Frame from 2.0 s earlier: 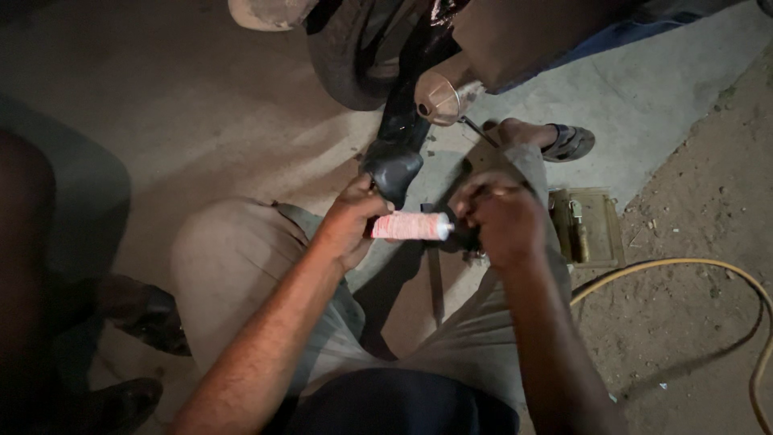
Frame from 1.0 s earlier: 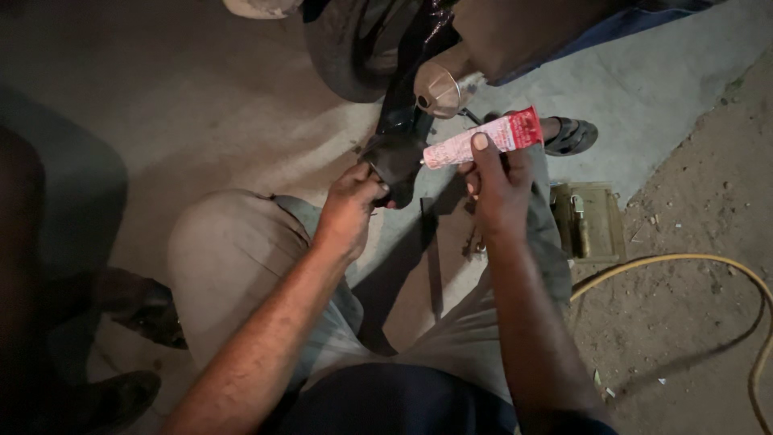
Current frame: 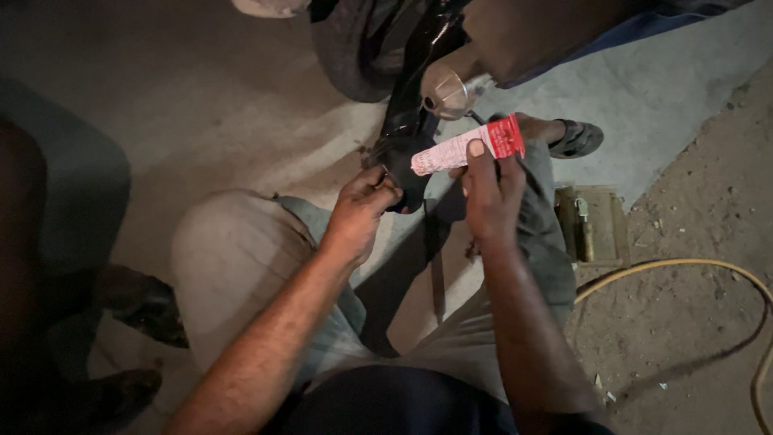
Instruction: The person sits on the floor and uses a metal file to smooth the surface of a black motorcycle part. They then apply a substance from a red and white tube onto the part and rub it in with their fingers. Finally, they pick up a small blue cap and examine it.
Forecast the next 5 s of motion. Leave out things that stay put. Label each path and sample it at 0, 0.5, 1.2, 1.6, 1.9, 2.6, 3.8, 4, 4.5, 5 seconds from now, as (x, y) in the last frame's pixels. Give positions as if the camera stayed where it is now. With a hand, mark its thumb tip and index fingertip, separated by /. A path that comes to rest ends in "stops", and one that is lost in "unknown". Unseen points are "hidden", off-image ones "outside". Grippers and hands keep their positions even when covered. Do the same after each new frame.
red and white glue tube: (466, 146) (471, 145) (470, 134) (486, 134) (476, 146) (476, 146) (474, 147) (481, 146) (495, 143) (489, 148)
left hand: (397, 192)/(398, 189) (392, 189)/(398, 178) (389, 188)/(397, 175) (390, 190)/(398, 175) (390, 191)/(400, 173) (390, 192)/(395, 187) (390, 190)/(403, 173) stops
right hand: (486, 144)/(468, 155) (491, 144)/(480, 149) (496, 131)/(479, 141) (504, 129)/(487, 139) (524, 125)/(496, 138) (510, 126)/(483, 146) (512, 127)/(483, 141) (510, 126)/(482, 145) (526, 125)/(495, 139) (518, 127)/(492, 141)

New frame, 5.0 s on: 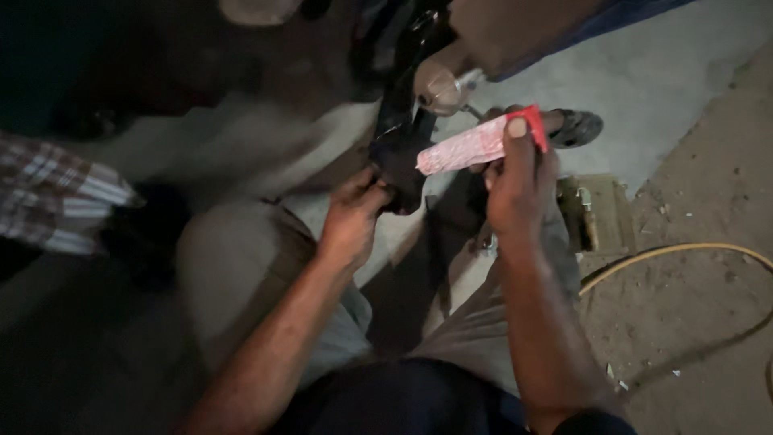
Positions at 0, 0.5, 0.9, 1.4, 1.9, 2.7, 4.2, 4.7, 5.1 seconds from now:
red and white glue tube: (479, 143) (473, 139) (474, 153) (422, 193) (370, 210) (379, 205) (386, 215) (593, 199) hidden
black rubber inner tube: (397, 167) (395, 169) (393, 171) (396, 157) (392, 163) (379, 134) (392, 135) (393, 165) (407, 168)
left hand: (388, 192)/(397, 172) (389, 195)/(396, 169) (386, 193)/(394, 174) (415, 214)/(398, 164) (396, 203)/(394, 166) (402, 217)/(394, 190) (412, 217)/(401, 194) (355, 161)/(372, 164) (366, 162)/(383, 162)
right hand: (506, 120)/(482, 135) (500, 117)/(482, 127) (517, 133)/(489, 144) (457, 198)/(433, 202) (424, 258)/(409, 268) (386, 182)/(373, 145) (370, 195)/(389, 181) (594, 226)/(601, 227) (582, 227)/(582, 230)

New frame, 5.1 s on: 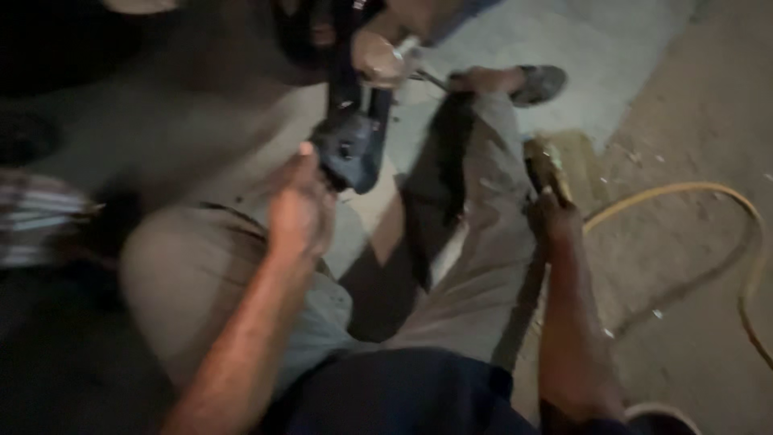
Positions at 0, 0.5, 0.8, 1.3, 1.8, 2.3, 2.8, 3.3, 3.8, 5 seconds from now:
black rubber inner tube: (349, 146) (333, 147) (328, 147) (323, 153) (332, 150) (333, 151) stops
left hand: (301, 146)/(324, 143) (297, 152)/(320, 152) (299, 157)/(318, 151) (296, 156)/(323, 148) (305, 158)/(328, 151) stops
right hand: (553, 180)/(555, 184) (365, 212)/(368, 170) (336, 210)/(333, 161) (336, 197)/(335, 156) (339, 200)/(337, 160) (346, 194)/(347, 156) (346, 196)/(346, 161) (345, 201)/(343, 165) (347, 197)/(346, 159) (409, 172)/(399, 138)

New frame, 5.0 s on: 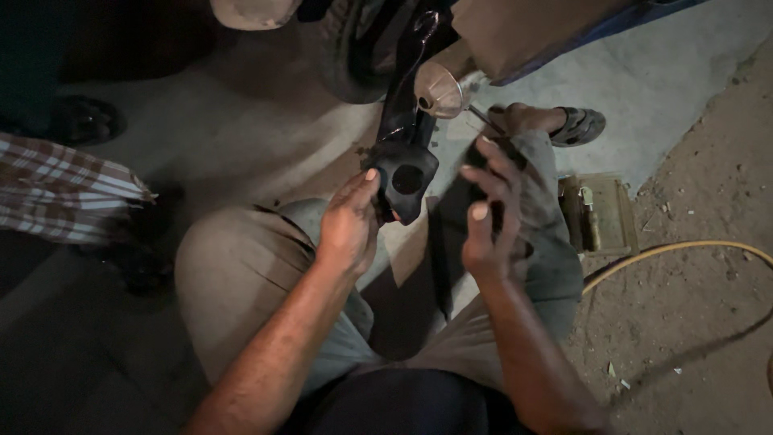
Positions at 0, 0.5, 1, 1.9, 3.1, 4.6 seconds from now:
black rubber inner tube: (402, 173) (403, 183) (422, 160) (423, 166) (398, 160) (398, 166)
left hand: (371, 173)/(392, 171) (363, 167)/(392, 166) (374, 141)/(403, 159) (377, 147)/(395, 173) (360, 156)/(387, 152) (364, 158)/(385, 156)
right hand: (477, 199)/(469, 167) (449, 188)/(457, 147) (489, 181)/(501, 132) (489, 189)/(499, 143) (432, 199)/(399, 175) (436, 198)/(407, 168)

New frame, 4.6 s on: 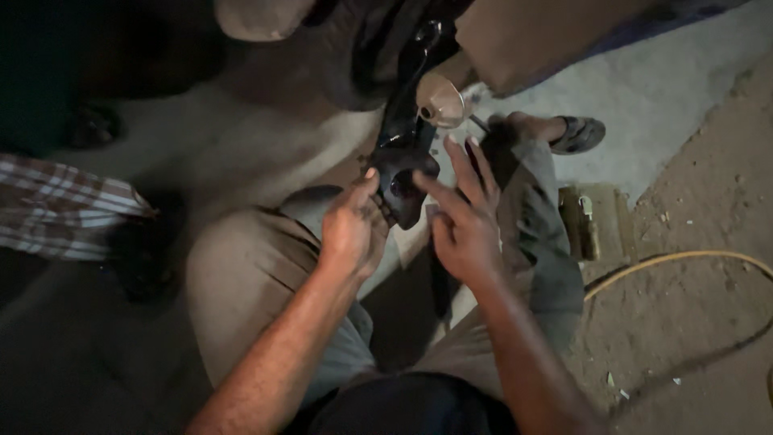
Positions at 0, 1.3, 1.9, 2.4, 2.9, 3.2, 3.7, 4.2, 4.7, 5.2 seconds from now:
black rubber inner tube: (402, 180) (403, 175) (412, 181) (417, 180) (409, 178) (404, 181) (397, 186) (418, 184) (431, 182) (415, 177)
left hand: (368, 173)/(390, 170) (356, 164)/(363, 176) (360, 169)/(369, 191) (365, 173)/(375, 185) (350, 166)/(370, 186) (348, 170)/(364, 186) (345, 173)/(362, 186) (373, 182)/(390, 179) (381, 175)/(395, 189) (366, 177)/(378, 203)
right hand: (441, 212)/(412, 183) (516, 214)/(500, 195) (639, 272)/(641, 267) (576, 287)/(585, 284) (526, 157)/(561, 124) (519, 155)/(570, 114) (555, 133)/(571, 65) (516, 209)/(504, 193) (610, 281)/(609, 287) (573, 247)/(578, 244)

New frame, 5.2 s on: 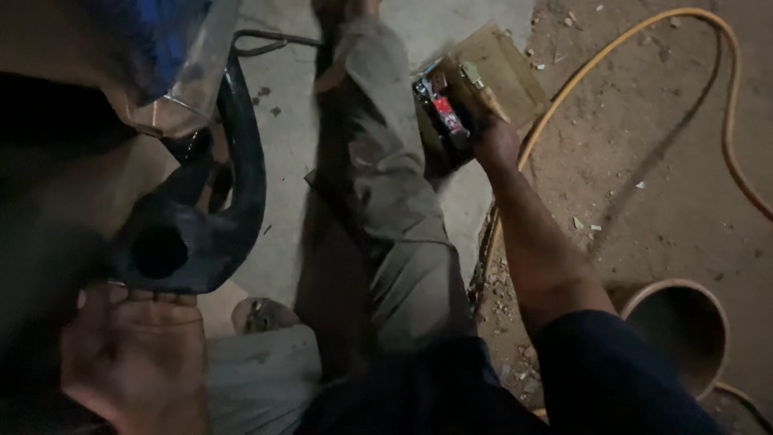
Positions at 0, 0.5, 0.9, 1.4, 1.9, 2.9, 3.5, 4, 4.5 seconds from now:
black rubber inner tube: (175, 242) (183, 235) (177, 248) (173, 246) (152, 256) (117, 284) (148, 246) (120, 287) (101, 305)
small olive metal toolbox: (477, 97) (477, 97) (477, 97) (477, 97) (477, 97) (425, 120) (440, 103) (429, 119) (377, 228)
small blue cap: hidden hidden hidden hidden (532, 137) (431, 172) hidden hidden (251, 270)
left hand: (90, 305)/(131, 322) (88, 290)/(141, 268) (90, 303)/(143, 296) (99, 300)/(124, 316) (87, 326)/(105, 335) (100, 326)/(86, 320) (123, 312)/(111, 302) (131, 337)/(110, 311) (159, 354)/(127, 316)
right hand: (477, 128)/(482, 119) (439, 95)/(440, 88) (436, 80)/(436, 78) (504, 87)/(504, 101) (532, 110)/(508, 109) (426, 147)/(433, 141) (434, 133)/(448, 111) (418, 142)/(424, 124) (264, 273)/(250, 259)

